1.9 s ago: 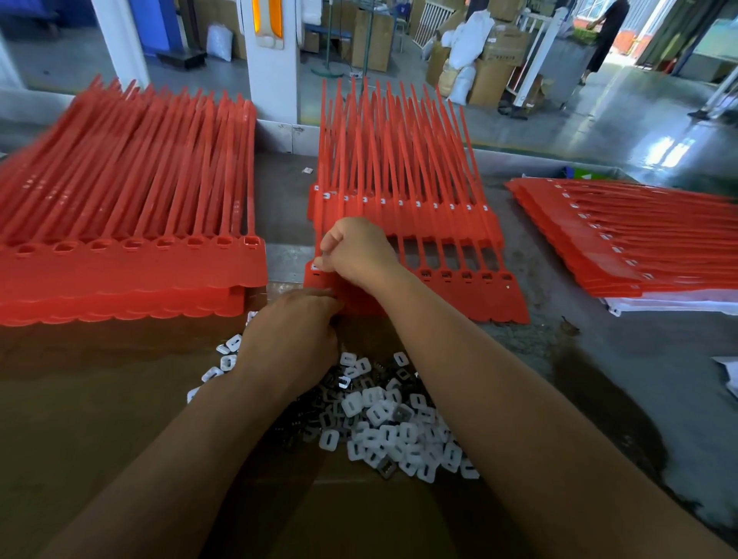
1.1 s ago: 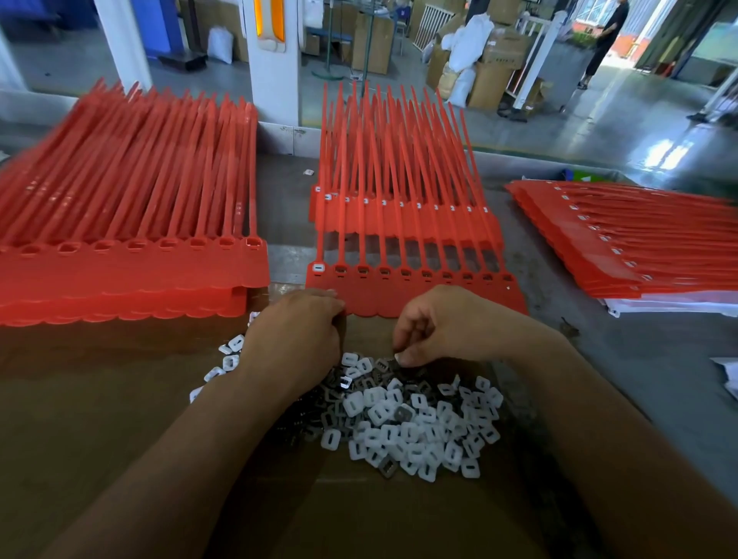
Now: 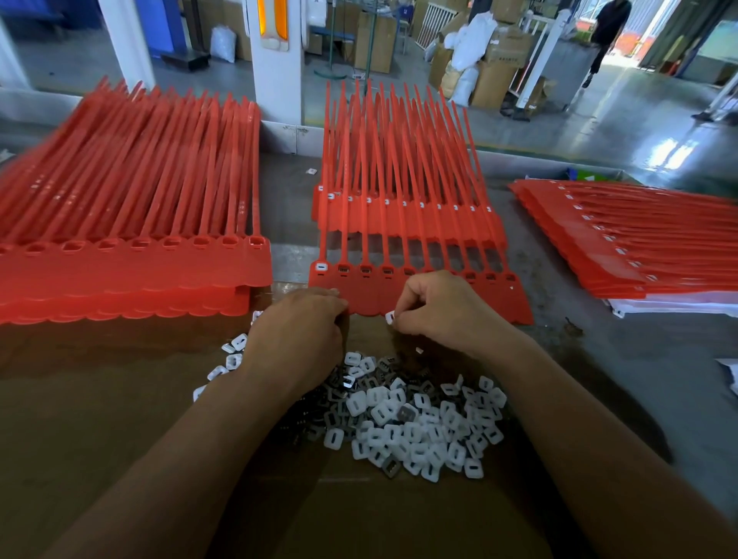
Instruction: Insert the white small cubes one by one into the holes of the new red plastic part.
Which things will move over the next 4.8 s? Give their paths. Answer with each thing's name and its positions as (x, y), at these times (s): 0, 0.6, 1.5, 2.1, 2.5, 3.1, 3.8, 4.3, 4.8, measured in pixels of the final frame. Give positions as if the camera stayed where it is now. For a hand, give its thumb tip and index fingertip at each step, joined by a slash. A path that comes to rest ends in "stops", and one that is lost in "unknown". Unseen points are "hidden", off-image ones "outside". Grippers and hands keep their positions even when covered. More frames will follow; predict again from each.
small white slotted insert: (390, 317) (368, 295) (341, 267) stops
small white slotted insert: (368, 364) (368, 364) (368, 364) (368, 364) (368, 364) (363, 366) (367, 299) (370, 263) (362, 268)
right hand: (387, 324)/(395, 321) (375, 314)/(374, 315) (339, 258)/(336, 266) (334, 262)/(343, 254) (341, 266)/(344, 267) (352, 370)/(357, 362) (358, 300)/(366, 307) (369, 258)/(363, 257) (360, 265)/(353, 267)

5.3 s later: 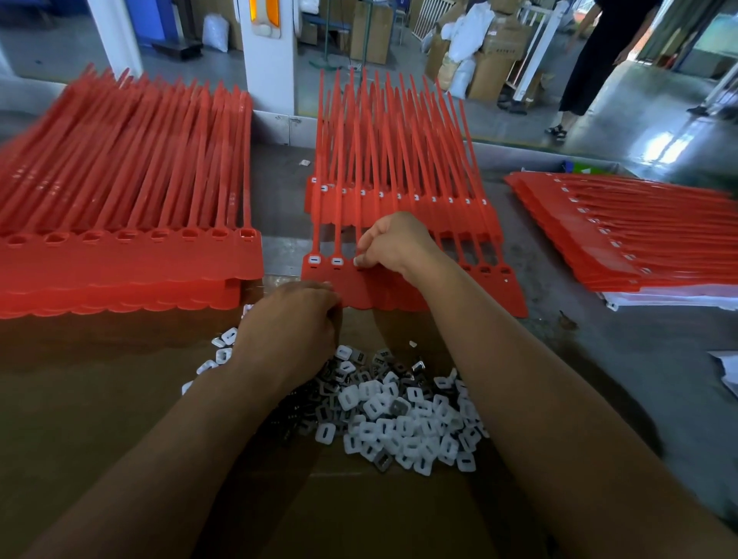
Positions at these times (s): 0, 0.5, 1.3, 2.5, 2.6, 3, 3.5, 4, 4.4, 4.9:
small white slotted insert: hidden hidden hidden hidden hidden (390, 279) (380, 263) stops
left hand: (325, 301)/(340, 298) (330, 300)/(345, 295) (331, 308)/(348, 305) (321, 304)/(343, 282) (321, 304)/(343, 279) (320, 305)/(340, 295) stops
right hand: (359, 261)/(358, 248) (347, 260)/(366, 241) (341, 337)/(336, 326) (353, 355)/(358, 353) (360, 334)/(359, 332) (387, 276)/(385, 276) (377, 258)/(372, 261) (379, 260)/(375, 259) (377, 262)/(378, 253) (379, 256)/(382, 254)

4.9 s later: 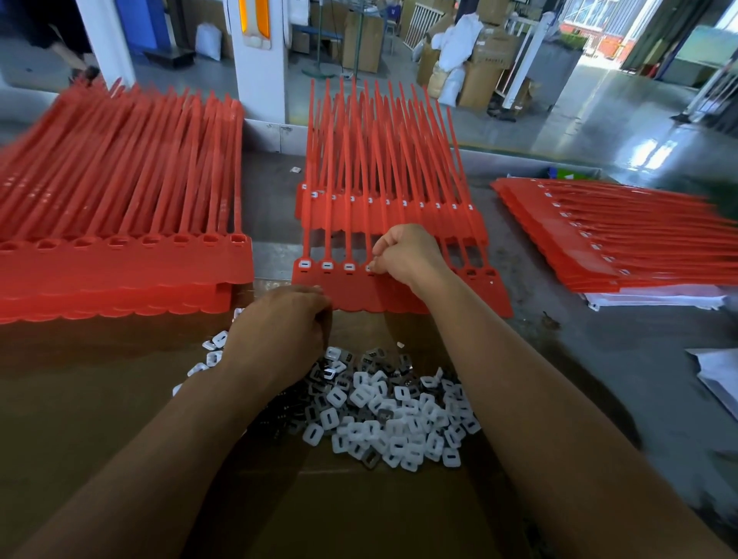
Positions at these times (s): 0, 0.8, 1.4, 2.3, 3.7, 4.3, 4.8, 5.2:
small white slotted insert: hidden hidden (357, 380) (372, 327) (390, 267) stops
left hand: (313, 308)/(330, 302) (311, 305)/(332, 290) (311, 307)/(332, 290) (312, 306)/(331, 294) (313, 305)/(330, 298) (312, 306)/(329, 301) (312, 306)/(333, 297) (312, 306)/(333, 287)
right hand: (368, 260)/(371, 258) (356, 345)/(352, 337) (344, 376)/(348, 375) (364, 323)/(359, 326) (388, 266)/(382, 261) (387, 271)/(391, 256) (390, 262)/(390, 257) (374, 336)/(373, 329)

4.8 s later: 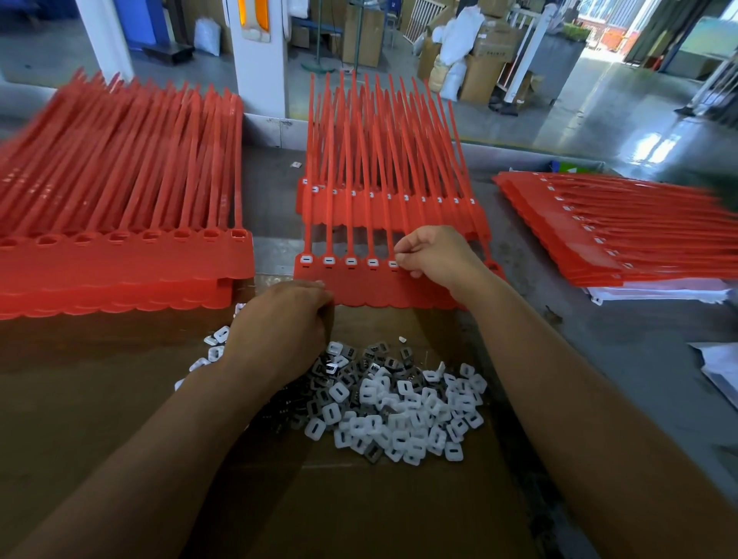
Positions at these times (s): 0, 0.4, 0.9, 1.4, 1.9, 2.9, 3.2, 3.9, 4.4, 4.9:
small white slotted insert: hidden hidden (379, 375) (380, 342) (429, 260) (411, 264) stops
small white slotted insert: hidden hidden hidden hidden hidden hidden hidden (406, 379) (404, 379) (409, 357)
right hand: (392, 256)/(392, 252) (376, 330)/(375, 324) (372, 385)/(369, 371) (375, 335)/(379, 335) (427, 254)/(424, 253) (411, 262)/(414, 256) (408, 264)/(418, 253) (402, 304)/(400, 299) (393, 386)/(398, 376) (398, 361)/(402, 353)

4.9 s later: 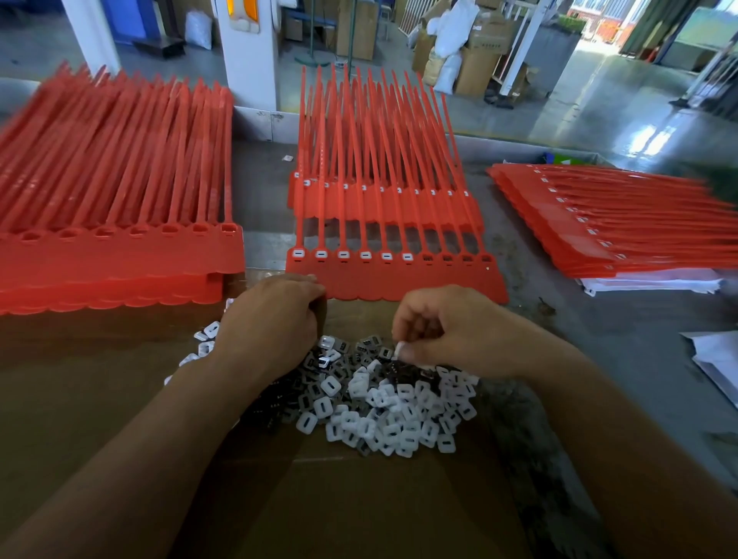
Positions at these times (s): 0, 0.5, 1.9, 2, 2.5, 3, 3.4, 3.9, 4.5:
small white slotted insert: (400, 350) (433, 253) (427, 258) stops
small white slotted insert: hidden hidden hidden hidden hidden hidden hidden (433, 365) (441, 296)
right hand: (389, 355)/(393, 347) (432, 248)/(431, 252) (425, 256)/(424, 254) (426, 258)/(422, 254) (421, 260)/(427, 245) (420, 259)/(431, 241) (420, 269)/(420, 261) (416, 365)/(419, 361) (436, 299)/(428, 286)

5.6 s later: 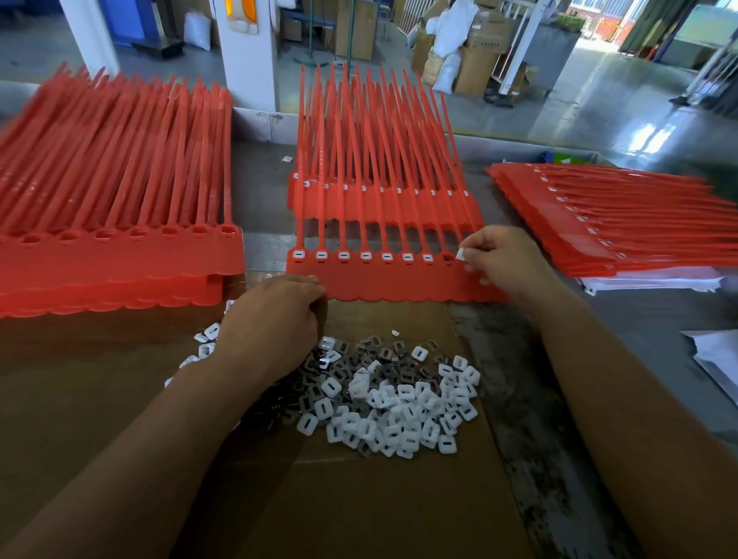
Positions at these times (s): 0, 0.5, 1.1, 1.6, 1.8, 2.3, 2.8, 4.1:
small white slotted insert: (461, 254) (458, 248) (446, 258) stops
small white slotted insert: (420, 353) (420, 353) (420, 353) (420, 353) (420, 353) (420, 353) (420, 353) (474, 263)
right hand: (462, 251)/(456, 251) (458, 244)/(452, 241) (442, 257)/(440, 251) (443, 265)/(444, 248) (442, 263)/(446, 247) (462, 250)/(448, 245) (453, 302)/(448, 294) (470, 266)/(469, 258)

